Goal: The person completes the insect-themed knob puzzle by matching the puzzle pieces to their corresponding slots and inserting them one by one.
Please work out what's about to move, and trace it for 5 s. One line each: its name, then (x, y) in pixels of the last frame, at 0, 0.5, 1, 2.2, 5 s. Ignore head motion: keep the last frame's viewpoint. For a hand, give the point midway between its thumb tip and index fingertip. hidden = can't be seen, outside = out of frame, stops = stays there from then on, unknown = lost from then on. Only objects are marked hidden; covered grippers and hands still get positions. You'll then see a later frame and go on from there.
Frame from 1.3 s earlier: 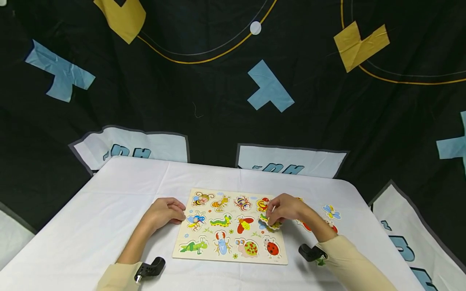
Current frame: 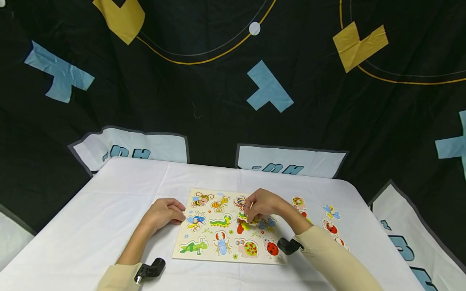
green caterpillar puzzle piece: (248, 221) (235, 220) (230, 221) (220, 223) (220, 222)
right hand: (242, 217) (233, 218) (226, 218) (216, 221) (224, 216)

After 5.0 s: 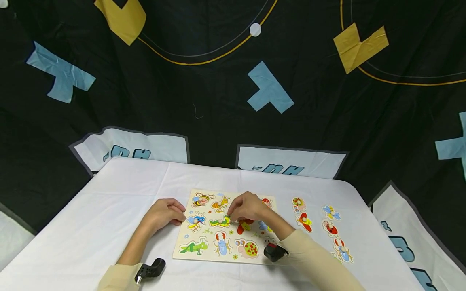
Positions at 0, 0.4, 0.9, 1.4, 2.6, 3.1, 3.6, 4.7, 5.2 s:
right hand: (225, 216) (234, 213) (246, 213) (257, 214) (279, 211) (286, 213) (291, 215) (296, 219) (297, 219)

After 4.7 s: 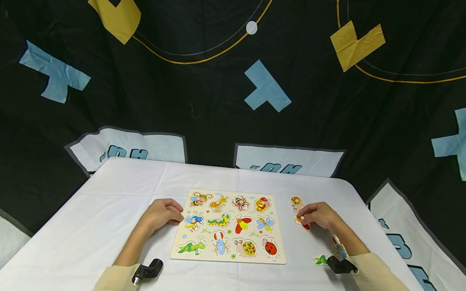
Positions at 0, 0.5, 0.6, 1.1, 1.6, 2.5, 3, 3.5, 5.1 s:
red-winged firefly puzzle piece: (303, 221) (303, 221) (303, 221) (303, 221) (302, 222) (296, 222) (290, 220) (286, 219) (260, 220)
right hand: (294, 217) (295, 218) (295, 218) (295, 218) (294, 218) (289, 218) (284, 217) (279, 215) (253, 215)

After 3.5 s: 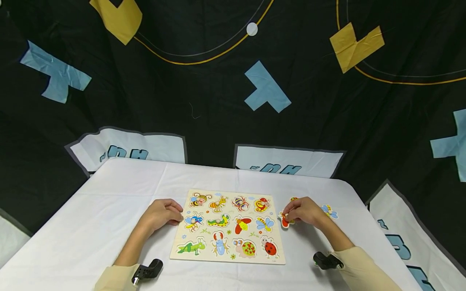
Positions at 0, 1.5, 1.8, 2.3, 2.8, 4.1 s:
red-winged firefly puzzle piece: (285, 219) (259, 220) (254, 220) (248, 222) (244, 223) (242, 224)
right hand: (279, 215) (253, 216) (248, 216) (243, 218) (239, 219) (235, 222)

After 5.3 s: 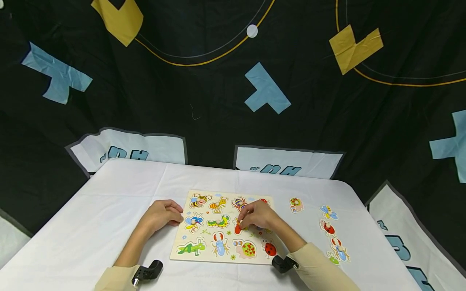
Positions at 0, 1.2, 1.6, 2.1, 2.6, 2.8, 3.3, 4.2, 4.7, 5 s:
right hand: (235, 223) (245, 214) (251, 212) (262, 210) (272, 208) (276, 206) (288, 202) (310, 200) (318, 200) (321, 202)

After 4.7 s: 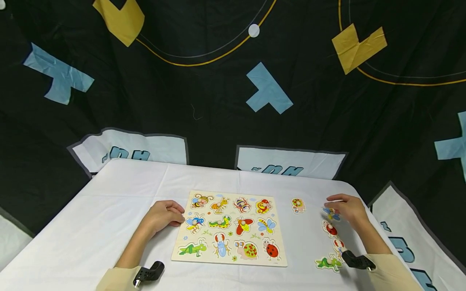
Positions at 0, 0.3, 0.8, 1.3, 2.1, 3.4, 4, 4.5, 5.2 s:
blue-winged dragonfly puzzle piece: (331, 214) (331, 214) (331, 214) (330, 214) (330, 214) (326, 210) (313, 208) (303, 208) (285, 213)
right hand: (320, 201) (323, 203) (326, 208) (325, 211) (324, 213) (322, 209) (308, 207) (298, 208) (280, 213)

